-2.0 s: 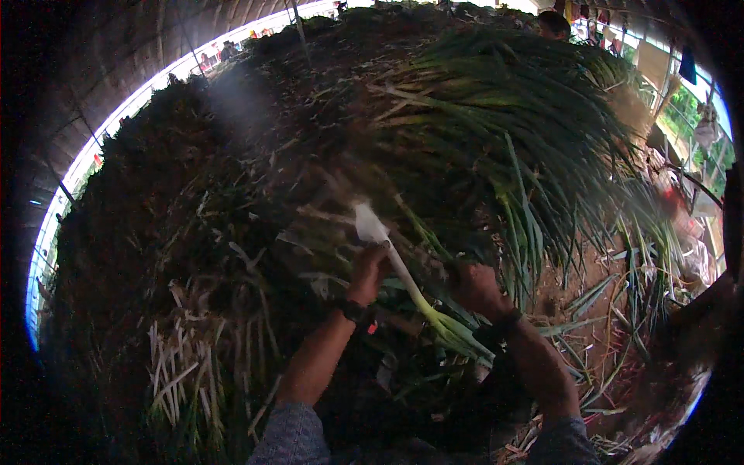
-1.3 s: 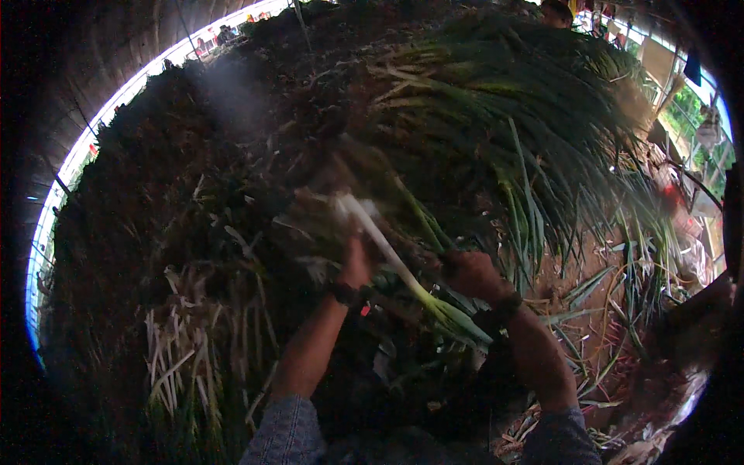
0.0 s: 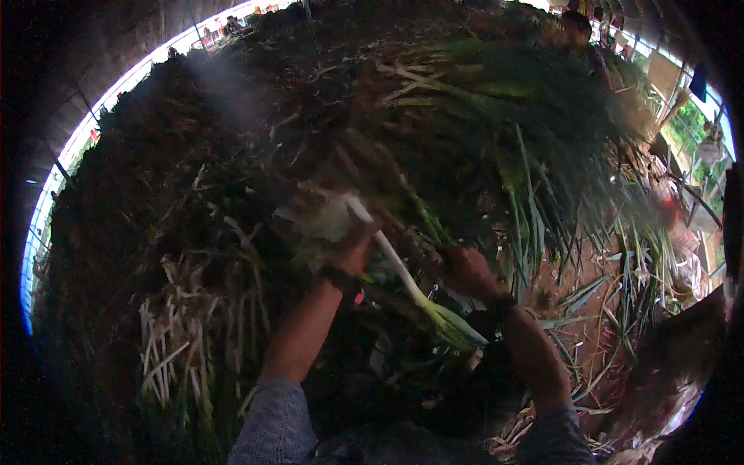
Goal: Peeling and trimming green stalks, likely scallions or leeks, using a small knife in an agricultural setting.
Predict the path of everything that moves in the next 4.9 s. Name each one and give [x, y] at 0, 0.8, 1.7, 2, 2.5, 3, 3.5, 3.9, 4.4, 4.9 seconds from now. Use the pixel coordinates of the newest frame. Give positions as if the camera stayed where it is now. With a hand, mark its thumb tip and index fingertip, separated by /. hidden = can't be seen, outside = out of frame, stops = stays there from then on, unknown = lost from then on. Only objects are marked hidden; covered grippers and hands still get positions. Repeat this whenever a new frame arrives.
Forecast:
small knife: [428, 256] [474, 179] [452, 203] [476, 216] [461, 250] [432, 276] [467, 277] [460, 269] [467, 259] [474, 243]
thick white-stemmed scallion: [416, 293] [426, 302] [412, 301] [424, 301] [422, 308] [416, 289] [378, 256] [88, 214] [195, 348] [195, 348]
thin scallion: [423, 212] [423, 212] [423, 212] [423, 212] [423, 212] [423, 212] [423, 212] [423, 212] [423, 212] [446, 222]
left hand: [376, 220]/[381, 213] [403, 220]/[408, 232] [388, 217]/[392, 222] [398, 216]/[392, 203] [346, 188]/[352, 181] [341, 196]/[341, 199] [344, 218]/[353, 223] [113, 181]/[119, 184] [331, 242]/[336, 235] [443, 221]/[433, 218]
right hand: [444, 266]/[443, 251] [480, 203]/[485, 181] [468, 226]/[469, 205] [488, 233]/[487, 215] [460, 270]/[461, 253] [441, 291]/[442, 281] [469, 291]/[467, 282] [471, 281]/[469, 274] [471, 273]/[469, 264] [481, 268]/[482, 252]

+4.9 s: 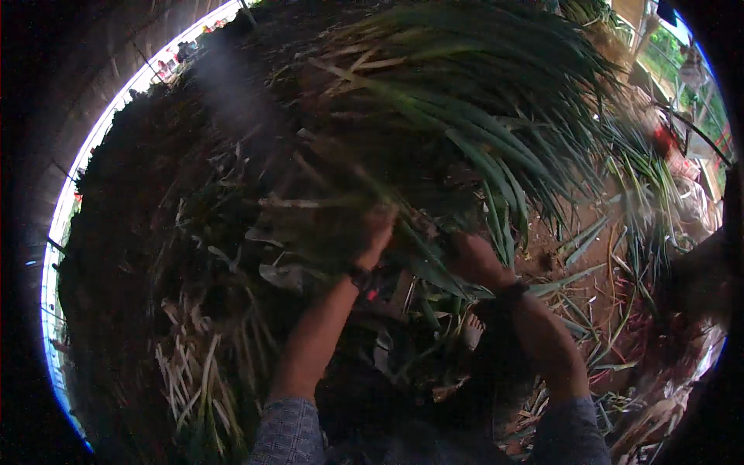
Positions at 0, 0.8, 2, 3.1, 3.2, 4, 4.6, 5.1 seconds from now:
small knife: [432, 228] [427, 249] [434, 250] [436, 298] [437, 299] [422, 282] [413, 271] [413, 278]
thin scallion: [398, 212] [386, 231] [386, 238] [380, 271] [380, 272] [388, 280] [391, 275] [390, 289]
left hand: [394, 212]/[386, 210] [372, 218]/[369, 216] [357, 225]/[362, 222] [353, 240]/[360, 234] [353, 242]/[359, 235] [370, 263]/[357, 242] [365, 253]/[366, 247] [372, 268]/[374, 264]
right hand: [446, 253]/[444, 235] [454, 274]/[454, 258] [457, 271]/[453, 254] [457, 315]/[459, 299] [457, 314]/[460, 299] [452, 298]/[450, 286] [426, 284]/[426, 268] [425, 290]/[430, 277]

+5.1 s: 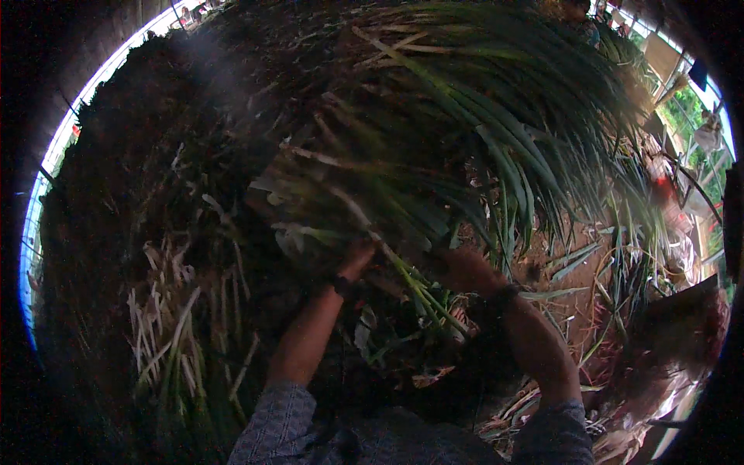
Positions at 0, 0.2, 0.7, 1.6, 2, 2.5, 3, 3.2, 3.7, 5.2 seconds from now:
small knife: [421, 256] [413, 253] [402, 243] [450, 233] [455, 222] [458, 222] [457, 257] [459, 257] [457, 253] [453, 242]
long scallion with loose skin: [358, 169] [358, 169] [358, 169] [358, 169] [384, 155] [369, 151] [365, 186] [370, 195] [378, 192] [387, 199]
left hand: [379, 240]/[379, 237] [382, 249]/[381, 247] [385, 256]/[386, 250] [363, 189]/[355, 191] [369, 158]/[371, 161] [359, 161]/[370, 165] [344, 181]/[356, 186] [357, 185]/[370, 192] [369, 182]/[379, 192] [403, 216]/[406, 213]
right hand: [432, 269]/[436, 259] [424, 270]/[430, 258] [414, 257]/[413, 246] [453, 252]/[457, 233] [464, 254]/[468, 239] [474, 259]/[473, 237] [477, 287]/[476, 267] [480, 284]/[479, 264] [477, 275]/[473, 259] [471, 273]/[466, 260]

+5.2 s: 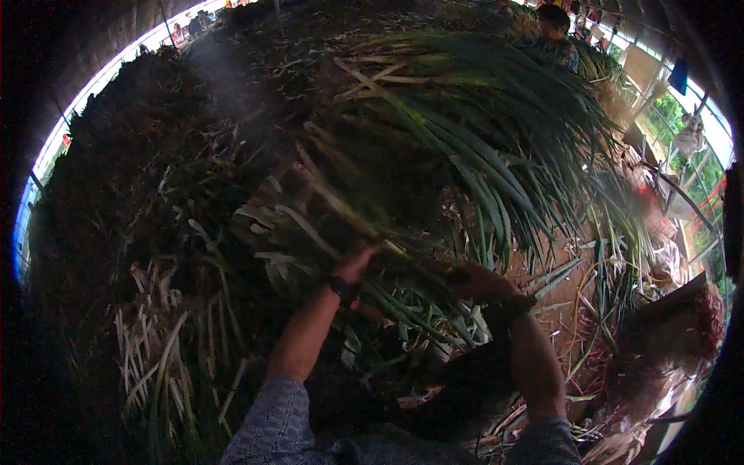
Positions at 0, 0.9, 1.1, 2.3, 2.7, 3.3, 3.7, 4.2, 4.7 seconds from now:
small knife: [432, 267] [448, 270] [441, 271] [427, 263] [420, 262] [443, 241] [445, 254] [457, 258] [440, 256]
long scallion with loose skin: [366, 229] [388, 221] [372, 223] [365, 200] [358, 182] [391, 208] [418, 238] [424, 237] [395, 228]
left hand: [384, 243]/[387, 241] [390, 246]/[394, 237] [365, 243]/[369, 239] [362, 209]/[362, 208] [360, 208]/[360, 202] [393, 229]/[392, 218] [410, 264]/[411, 257] [314, 173]/[312, 172] [316, 204]/[326, 201]
right hand: [450, 296]/[446, 284] [459, 293]/[453, 280] [449, 295]/[443, 279] [447, 291]/[446, 273] [445, 288]/[444, 271] [449, 264]/[451, 260] [441, 275]/[444, 271] [451, 279]/[450, 275] [438, 285]/[435, 278]

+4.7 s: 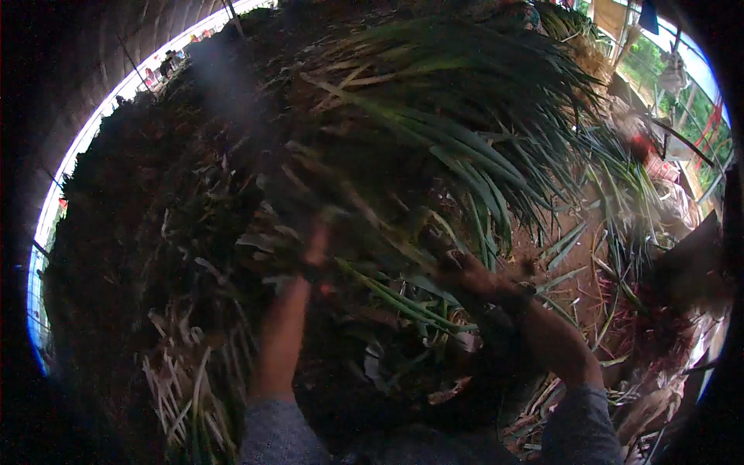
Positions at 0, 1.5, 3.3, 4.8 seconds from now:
small knife: [439, 251] [420, 279] [419, 253] [392, 257]
long scallion with loose skin: [389, 232] [371, 254] [392, 279] [375, 290]
left hand: [313, 222]/[322, 218] [326, 215]/[330, 211] [358, 250]/[363, 234] [341, 237]/[343, 231]
right hand: [442, 280]/[439, 273] [439, 290]/[441, 282] [434, 275]/[430, 259] [415, 274]/[417, 259]

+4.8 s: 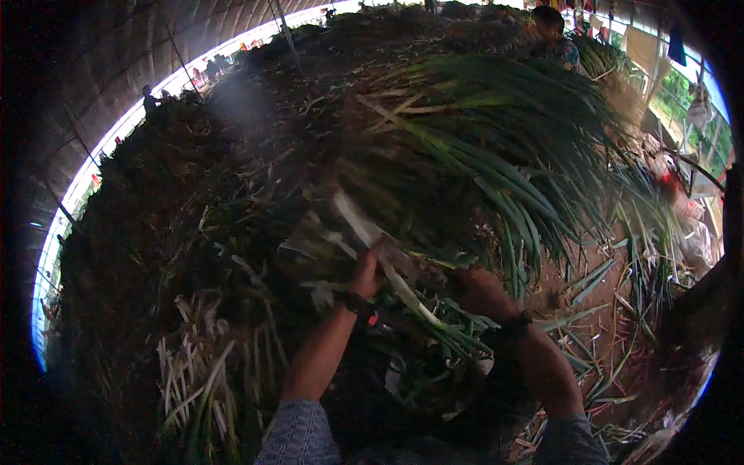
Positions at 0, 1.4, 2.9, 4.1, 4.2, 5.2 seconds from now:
small knife: [432, 272] [437, 269] [463, 295] [449, 286] [444, 285] [449, 274]
long scallion with loose skin: [412, 302] [416, 303] [409, 312] [147, 363] [153, 369] [241, 330]
left hand: [387, 248]/[389, 244] [361, 231]/[385, 259] [351, 271]/[355, 266] [226, 270]/[204, 239] [242, 279]/[221, 244] [366, 266]/[376, 238]
right hand: [452, 289]/[456, 276] [451, 286]/[453, 266] [470, 311]/[475, 300] [455, 297]/[456, 288] [452, 295]/[453, 286] [454, 288]/[455, 274]

